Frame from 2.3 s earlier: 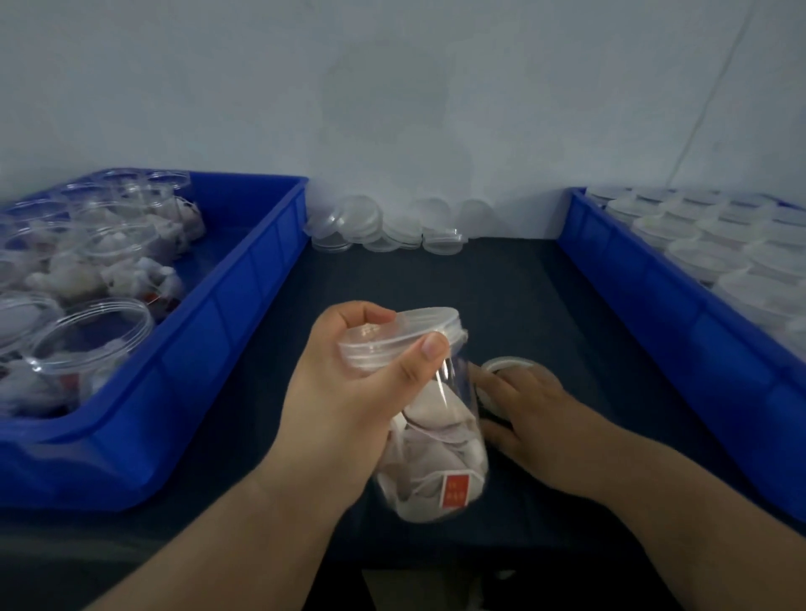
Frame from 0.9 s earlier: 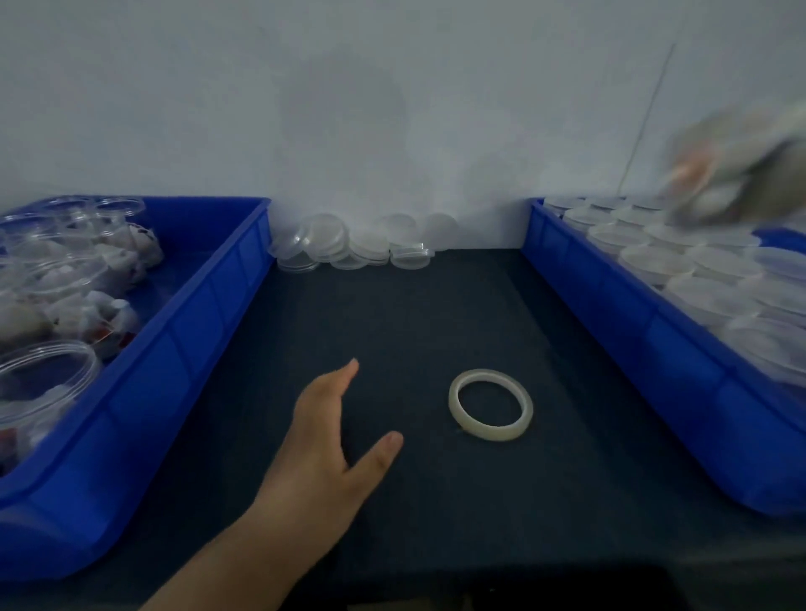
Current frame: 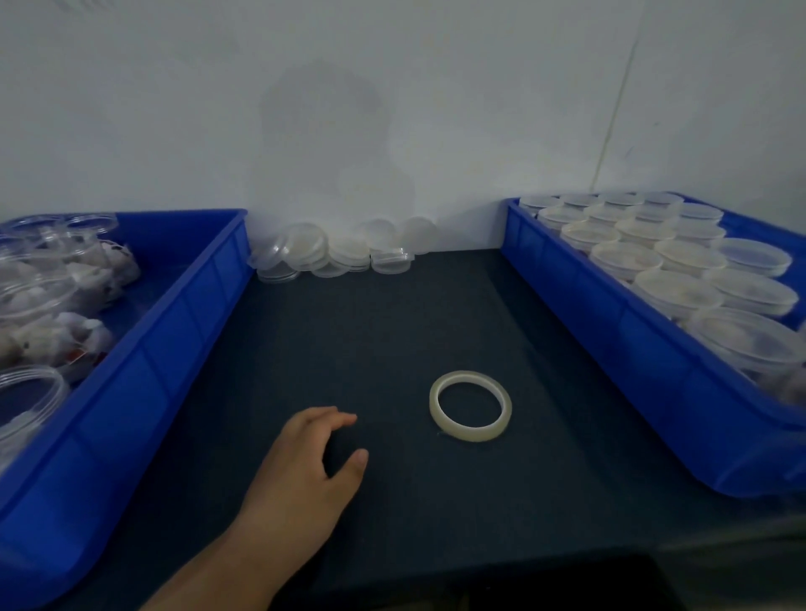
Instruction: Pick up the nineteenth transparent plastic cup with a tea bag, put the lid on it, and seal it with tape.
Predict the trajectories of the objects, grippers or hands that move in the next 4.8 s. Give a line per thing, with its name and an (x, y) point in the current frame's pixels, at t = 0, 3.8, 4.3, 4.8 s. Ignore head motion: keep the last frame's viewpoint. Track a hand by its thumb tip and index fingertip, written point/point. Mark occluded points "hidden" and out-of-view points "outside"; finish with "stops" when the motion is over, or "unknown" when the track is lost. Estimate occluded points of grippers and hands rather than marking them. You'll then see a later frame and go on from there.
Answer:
clear plastic cup with tea bags: (53, 331) hidden hidden (374, 340)
translucent round plastic lid: (417, 234) (417, 234) (410, 242) (394, 258)

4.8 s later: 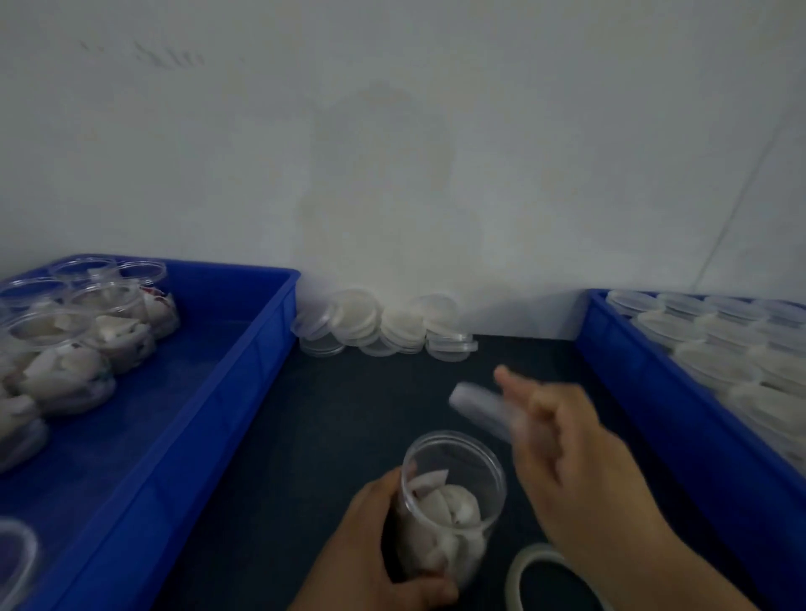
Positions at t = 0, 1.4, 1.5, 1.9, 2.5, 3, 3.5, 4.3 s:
roll of clear tape: (557, 587) (557, 587) (557, 587) (557, 587) (557, 587) (557, 587) (569, 577) (597, 556)
clear plastic cup with tea bags: (447, 510) (442, 512) (443, 511) (448, 509) (443, 509) (452, 532) (456, 522) outside
translucent round plastic lid: (495, 413) (442, 513) (442, 523) (447, 522) (447, 510) (452, 520) (465, 544) (487, 559)
left hand: (466, 596)/(431, 456) (452, 581)/(434, 473) (452, 581)/(436, 473) (451, 581)/(424, 461) (456, 588)/(438, 478) outside/(434, 487) outside/(448, 499) outside/(560, 569)
right hand: (501, 428)/(503, 410) (403, 541)/(413, 438) (410, 556)/(431, 407) (455, 548)/(483, 390) (407, 542)/(448, 401) (437, 571)/(418, 418) (419, 573)/(485, 408) outside

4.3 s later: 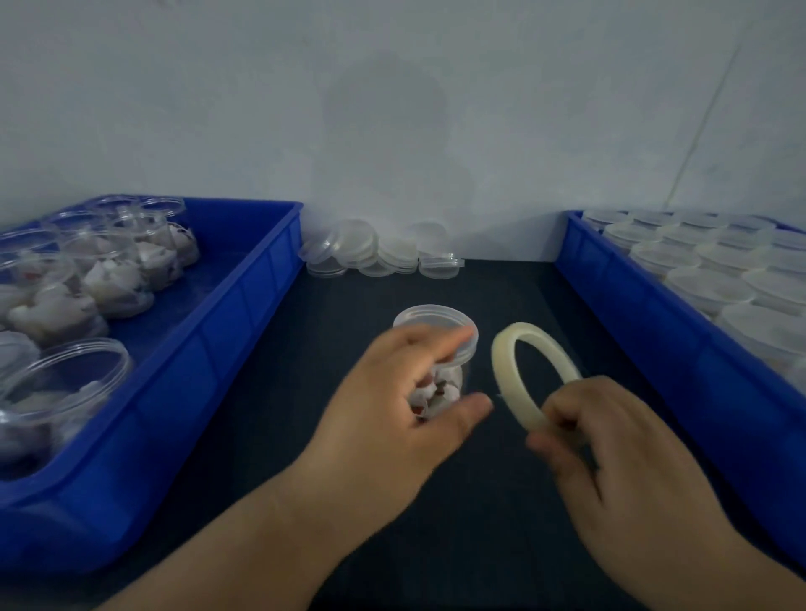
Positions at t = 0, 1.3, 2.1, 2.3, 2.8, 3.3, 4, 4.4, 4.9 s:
roll of clear tape: (539, 380) (524, 455) (518, 363) (513, 365) (517, 372) (519, 381) (537, 392) (541, 401) (549, 403)
clear plastic cup with tea bags: (435, 363) (435, 363) (433, 379) (434, 401) (432, 418) (430, 432) (435, 465) (437, 470) (443, 472)
translucent round plastic lid: (436, 326) (436, 326) (434, 327) (436, 341) (434, 353) (433, 366) (435, 376) (436, 379) (442, 379)
left hand: (493, 406)/(480, 322) (458, 467)/(462, 472) (476, 377)/(384, 267) (479, 388)/(424, 296) (496, 420)/(424, 330) (470, 399)/(430, 346) (432, 383)/(422, 356) (444, 404)/(428, 363) (429, 395)/(430, 368)
right hand: (528, 440)/(539, 443) (488, 463)/(465, 435) (479, 371)/(479, 383) (484, 385)/(484, 389) (484, 382)/(483, 389) (465, 385)/(476, 406) (518, 380)/(505, 341) (514, 399)/(503, 322) (530, 399)/(513, 336)

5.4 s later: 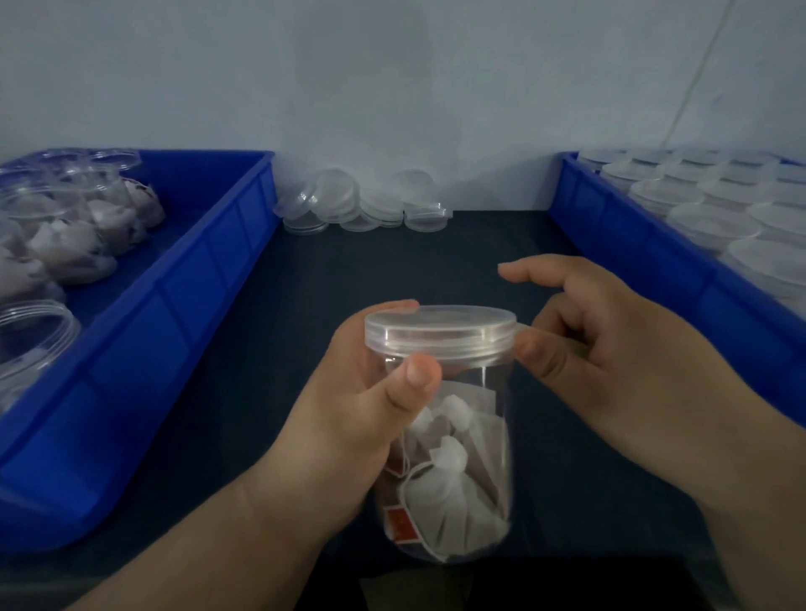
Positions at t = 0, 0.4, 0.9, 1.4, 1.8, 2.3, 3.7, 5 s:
roll of clear tape: (558, 345) (540, 339) (551, 342) (551, 343) (541, 358) (552, 337) (562, 340) (541, 353)
clear plastic cup with tea bags: (445, 435) (445, 420) (424, 442) (429, 429) (420, 442) (425, 456) (440, 455) (419, 434)
translucent round plastic lid: (441, 329) (436, 335) (420, 336) (433, 329) (421, 342) (424, 342) (437, 341) (417, 342)
left hand: (452, 384)/(444, 306) (495, 419)/(413, 290) (435, 369)/(394, 292) (449, 379)/(441, 302) (442, 365)/(418, 309) (436, 359)/(457, 349) (449, 390)/(414, 312) (465, 407)/(387, 275)
right hand: (501, 329)/(497, 260) (492, 360)/(481, 271) (518, 338)/(495, 252) (497, 343)/(490, 243) (503, 358)/(490, 220) (513, 342)/(528, 202) (521, 347)/(503, 242) (492, 356)/(482, 352)

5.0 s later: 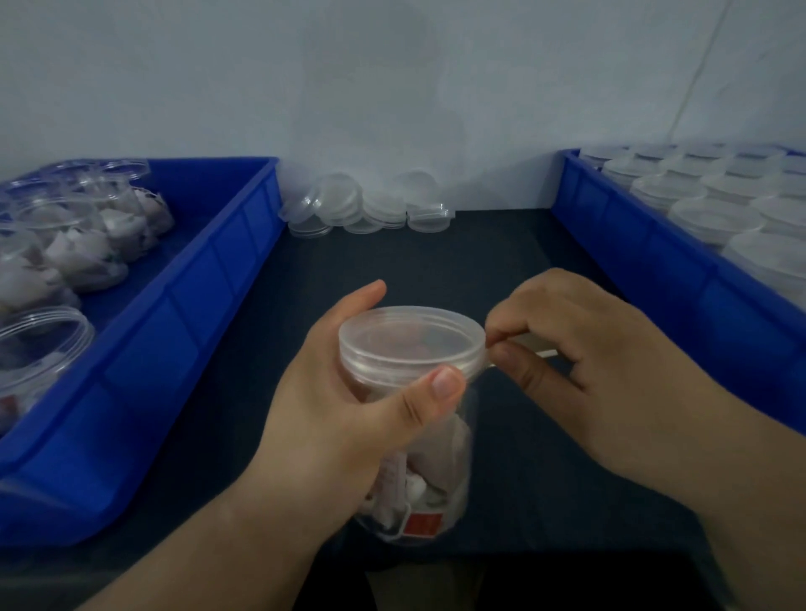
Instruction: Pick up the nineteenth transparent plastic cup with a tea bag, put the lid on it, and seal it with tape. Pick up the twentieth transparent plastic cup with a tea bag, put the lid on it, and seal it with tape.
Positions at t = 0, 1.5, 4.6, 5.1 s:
roll of clear tape: (535, 349) (489, 350) (507, 373) (507, 373)
clear plastic cup with tea bags: (416, 428) (351, 363) hidden hidden
translucent round plastic lid: (413, 340) (307, 269) hidden hidden
clear plastic cup with tea bags: (35, 365) (35, 365) (35, 365) (198, 334)
left hand: (455, 400)/(385, 276) (308, 273)/(363, 276) unknown
right hand: (487, 352)/(478, 349) (456, 390)/(444, 318) unknown

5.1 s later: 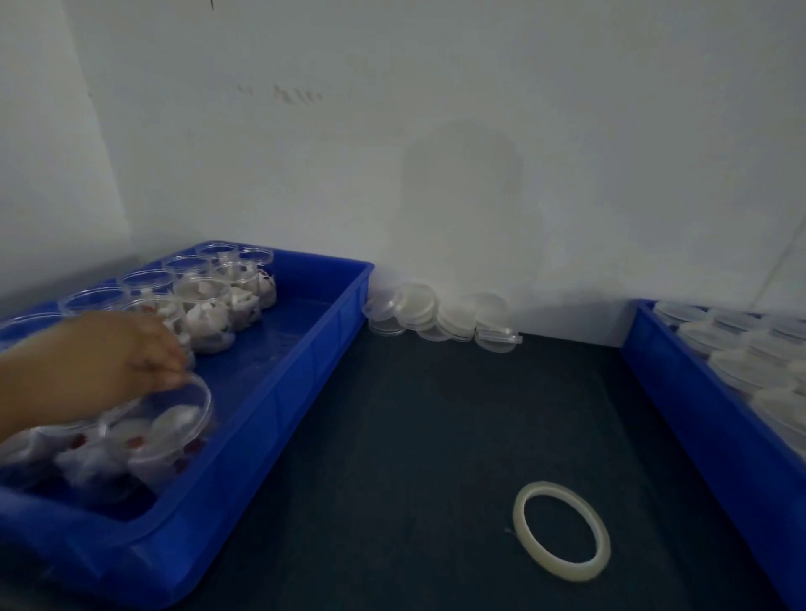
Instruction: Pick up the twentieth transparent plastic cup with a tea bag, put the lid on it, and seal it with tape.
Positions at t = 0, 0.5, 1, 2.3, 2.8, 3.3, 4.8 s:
clear plastic cup with tea bags: (292, 442) (398, 436) (488, 431) (493, 468) (481, 494) (486, 502) (495, 503)
translucent round plastic lid: (499, 335) (499, 335) (499, 335) (508, 414) (493, 450) (497, 464) (502, 476)

